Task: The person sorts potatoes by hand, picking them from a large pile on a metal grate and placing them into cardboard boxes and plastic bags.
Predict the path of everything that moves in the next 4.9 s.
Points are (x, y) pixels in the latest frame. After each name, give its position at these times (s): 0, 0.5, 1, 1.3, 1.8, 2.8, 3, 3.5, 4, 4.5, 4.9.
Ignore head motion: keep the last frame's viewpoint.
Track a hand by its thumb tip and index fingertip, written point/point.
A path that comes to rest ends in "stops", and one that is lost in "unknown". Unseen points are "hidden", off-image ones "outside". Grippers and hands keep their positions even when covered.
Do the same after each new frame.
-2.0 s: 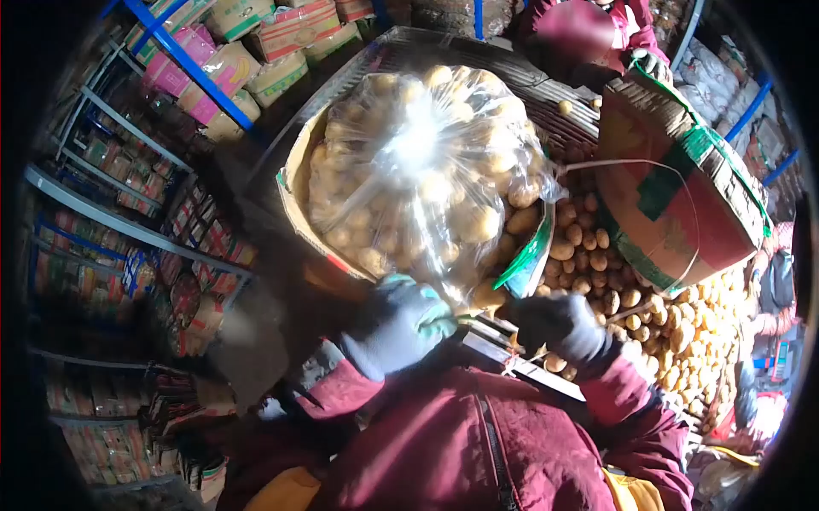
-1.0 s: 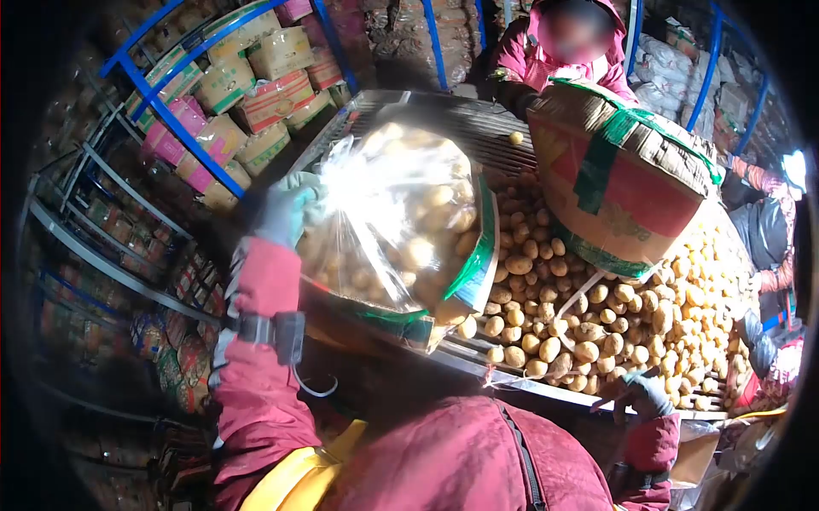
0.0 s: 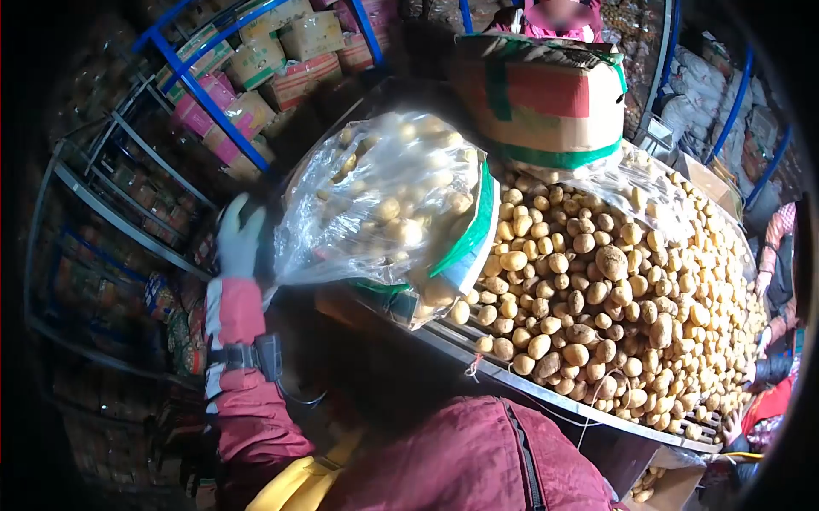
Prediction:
clear plastic bag of potatoes: (381, 202) (400, 195) (413, 197) (411, 210) (393, 201) (376, 198) (381, 198) (381, 196) (402, 208) (401, 219) (400, 223)
thin pale tying string: (591, 402) (573, 427) hidden hidden hidden hidden hidden hidden hidden hidden hidden
left hand: (261, 220)/(249, 204) (368, 183)/(375, 179) (560, 293)/(571, 286) (532, 375)/(543, 365) (368, 247)/(381, 232) (297, 189)/(293, 159) (303, 182)/(305, 163) (295, 132)/(299, 131) (330, 128)/(333, 127) (305, 191)/(304, 192) (287, 231)/(286, 232)
right hand: (593, 426)/(587, 438) (554, 445)/(552, 457) (584, 395)/(578, 413) (583, 318)/(582, 331) (479, 231)/(490, 209) (536, 184)/(534, 184) (516, 196)/(519, 183) (516, 151)/(514, 159) (539, 197)/(540, 198) (542, 238)/(546, 238) (535, 263)/(536, 264)

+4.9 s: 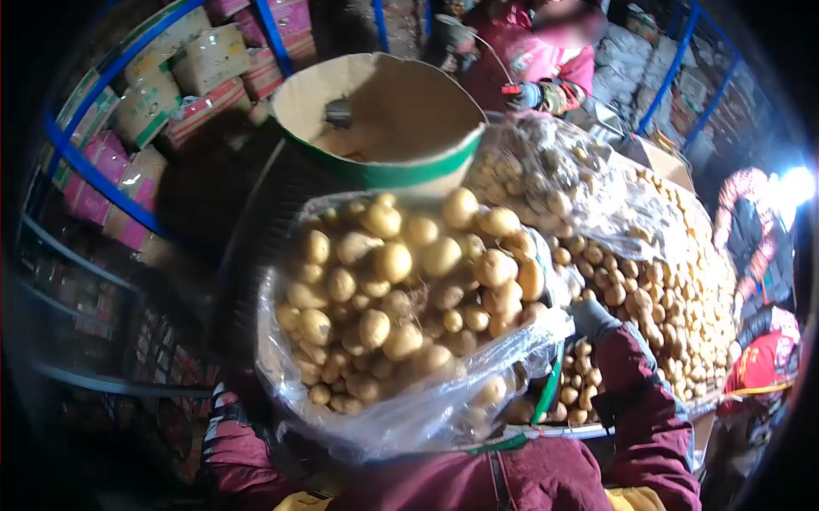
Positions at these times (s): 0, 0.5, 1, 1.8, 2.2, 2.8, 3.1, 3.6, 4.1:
clear plastic bag of potatoes: (403, 313) (419, 314) (508, 347) (440, 355) (436, 350) (450, 367) (440, 361) (450, 329) (440, 318)
cardboard box with green tape: (409, 335) (409, 335) (409, 335) (409, 335) (409, 335) (409, 335) (416, 337) (426, 330) (422, 325)
left hand: (251, 352)/(249, 349) (261, 382)/(253, 357) (477, 463)/(480, 455) (448, 476)/(444, 467) (416, 488)/(409, 476) (337, 463)/(311, 443) (366, 411)/(344, 382) (382, 277)/(353, 225) (406, 272)/(385, 227)
right hand: (565, 318)/(564, 317) (581, 313)/(577, 324) (561, 394)/(542, 369) (550, 436)/(532, 428) (589, 378)/(574, 376) (588, 351)/(576, 338) (564, 345)/(567, 310) (562, 352)/(557, 327) (612, 362)/(602, 354)

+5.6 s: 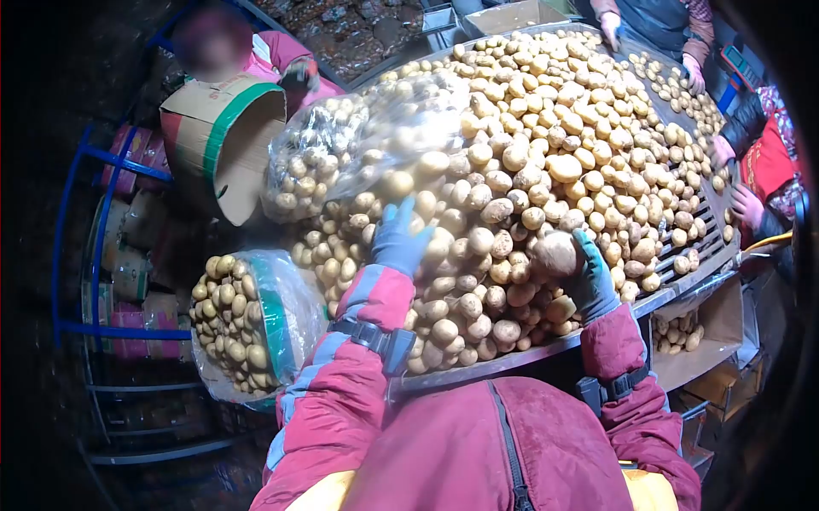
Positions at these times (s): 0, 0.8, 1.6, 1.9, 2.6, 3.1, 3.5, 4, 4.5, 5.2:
large round rough potato: (554, 254) (453, 364) (575, 446) (658, 472) hidden hidden hidden hidden hidden hidden
large oval rough potato: hidden (386, 321) (607, 410) (680, 458) hidden hidden hidden hidden hidden hidden
oval yellow potato: hidden hidden hidden hidden hidden hidden (560, 150) (630, 231) (657, 363) hidden
left hand: (432, 231)/(408, 198) (390, 332)/(389, 284) (519, 383)/(543, 354) (535, 327)/(547, 294) (512, 309)/(516, 262) (510, 228)/(504, 180) (501, 225)/(499, 192) (578, 212)/(583, 193) (612, 292)/(623, 279) (513, 269)/(517, 253)
right hand: (576, 234)/(551, 235) (432, 312)/(415, 318) (623, 440)/(615, 423) (688, 474)/(682, 464) (659, 304)/(650, 295) (618, 215)/(616, 201) (562, 154)/(556, 144) (642, 202)/(614, 209) (672, 348)/(654, 338) (689, 322)/(686, 314)

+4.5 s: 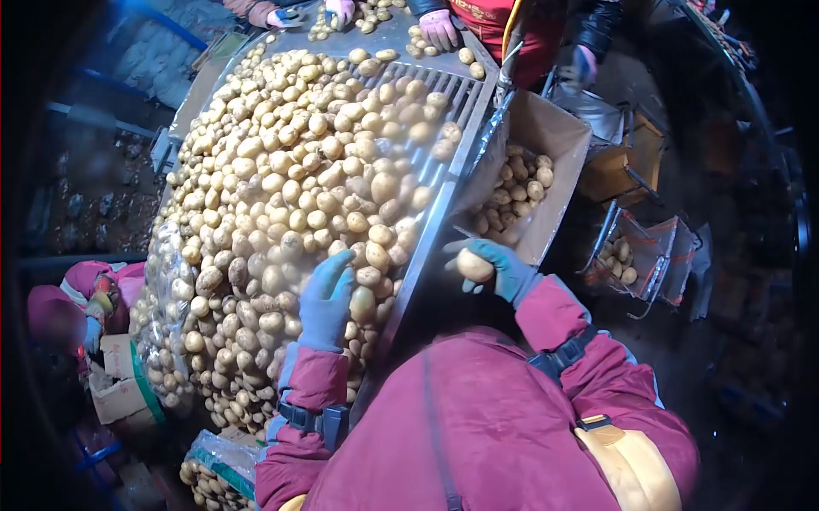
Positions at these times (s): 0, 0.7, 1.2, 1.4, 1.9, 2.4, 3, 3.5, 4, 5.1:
greenish oval potato: (362, 304) (362, 304) (362, 299) (358, 299) (359, 305) (549, 246) hidden hidden hidden hidden
small brownish potato: hidden hidden hidden hidden hidden hidden hidden hidden (391, 302) (471, 314)
left hand: (349, 274)/(349, 254) (277, 334)/(271, 319) (258, 367)/(252, 354) (268, 368)/(261, 355) (301, 338)/(296, 323) (311, 306)/(303, 300) (290, 340)/(285, 330) (319, 403)/(312, 393) (333, 318)/(312, 306) (434, 292)/(429, 264)
right hand: (471, 243)/(450, 249) (482, 193)/(476, 187) (353, 318)/(344, 298) (347, 319)/(349, 302) (359, 323)/(365, 303) (571, 241)/(554, 234) (441, 262)/(428, 269) (340, 377)/(322, 366) (367, 282)/(367, 303) (446, 293)/(433, 284)

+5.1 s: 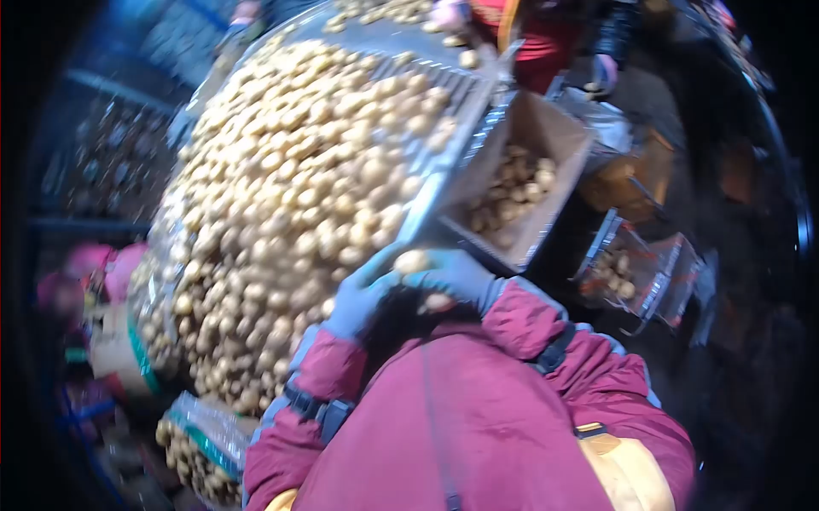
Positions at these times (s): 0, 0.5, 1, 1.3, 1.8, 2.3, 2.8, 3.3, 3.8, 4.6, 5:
small brownish potato: (438, 303) (622, 219) (518, 204) (477, 216) (401, 239) (329, 262) (341, 260) (353, 266) (502, 262) (585, 290) (635, 228)
small pale potato: (412, 262) (660, 173) hidden hidden hidden hidden hidden hidden hidden hidden hidden
medium yellow potato: hidden hidden hidden hidden hidden hidden hidden (306, 241) (486, 228) (594, 255) (668, 176)
left hand: (400, 275)/(400, 249) (386, 269)/(389, 251) (314, 284)/(316, 269) (293, 265)/(282, 243) (298, 268)/(288, 255) (272, 231)/(239, 221) (267, 209)/(257, 198) (309, 243)/(311, 218) (312, 231)/(298, 202) (308, 221)/(302, 204) (315, 222)/(307, 207)
right hand: (412, 278)/(403, 269) (634, 186)/(607, 189) (511, 170)/(503, 169) (414, 173)/(413, 167) (299, 244)/(300, 253) (308, 255)/(305, 262) (314, 242)/(312, 249) (323, 232)/(318, 255) (498, 214)/(470, 223) (596, 258)/(585, 252) (644, 198)/(627, 191)

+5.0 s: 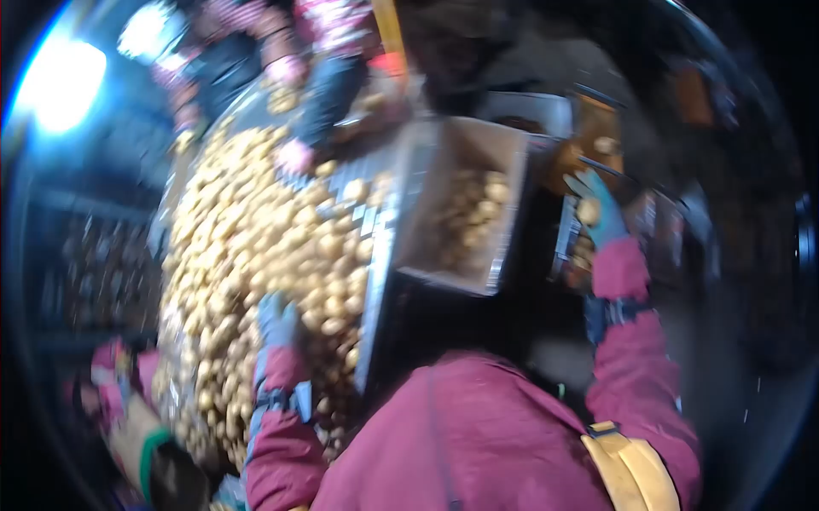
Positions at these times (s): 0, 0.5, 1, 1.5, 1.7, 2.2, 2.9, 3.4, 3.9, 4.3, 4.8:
small brownish potato: (587, 211) (366, 304) (338, 268) (316, 239) (313, 228) (324, 314) (356, 324) (374, 323) (337, 310) (360, 327) (427, 332)
large smooth yellow potato: hidden hidden hidden hidden hidden hidden hidden hidden (270, 294) (312, 309) (389, 306)
left hand: (293, 305)/(282, 293) (266, 329)/(241, 314) (246, 266)/(225, 251) (257, 276)/(237, 260) (240, 343)/(213, 329) (281, 318)/(245, 300) (262, 259)/(256, 249) (270, 247)/(269, 235) (269, 303)/(268, 269) (307, 331)/(304, 289) (372, 324)/(385, 286)
right hand: (586, 178)/(569, 178) (336, 283)/(338, 300) (283, 314)/(282, 311) (291, 224)/(291, 228) (290, 212)/(290, 219) (295, 300)/(299, 316) (328, 308)/(327, 321) (350, 304)/(348, 316) (304, 283)/(303, 300) (325, 320)/(320, 306) (389, 328)/(379, 299)

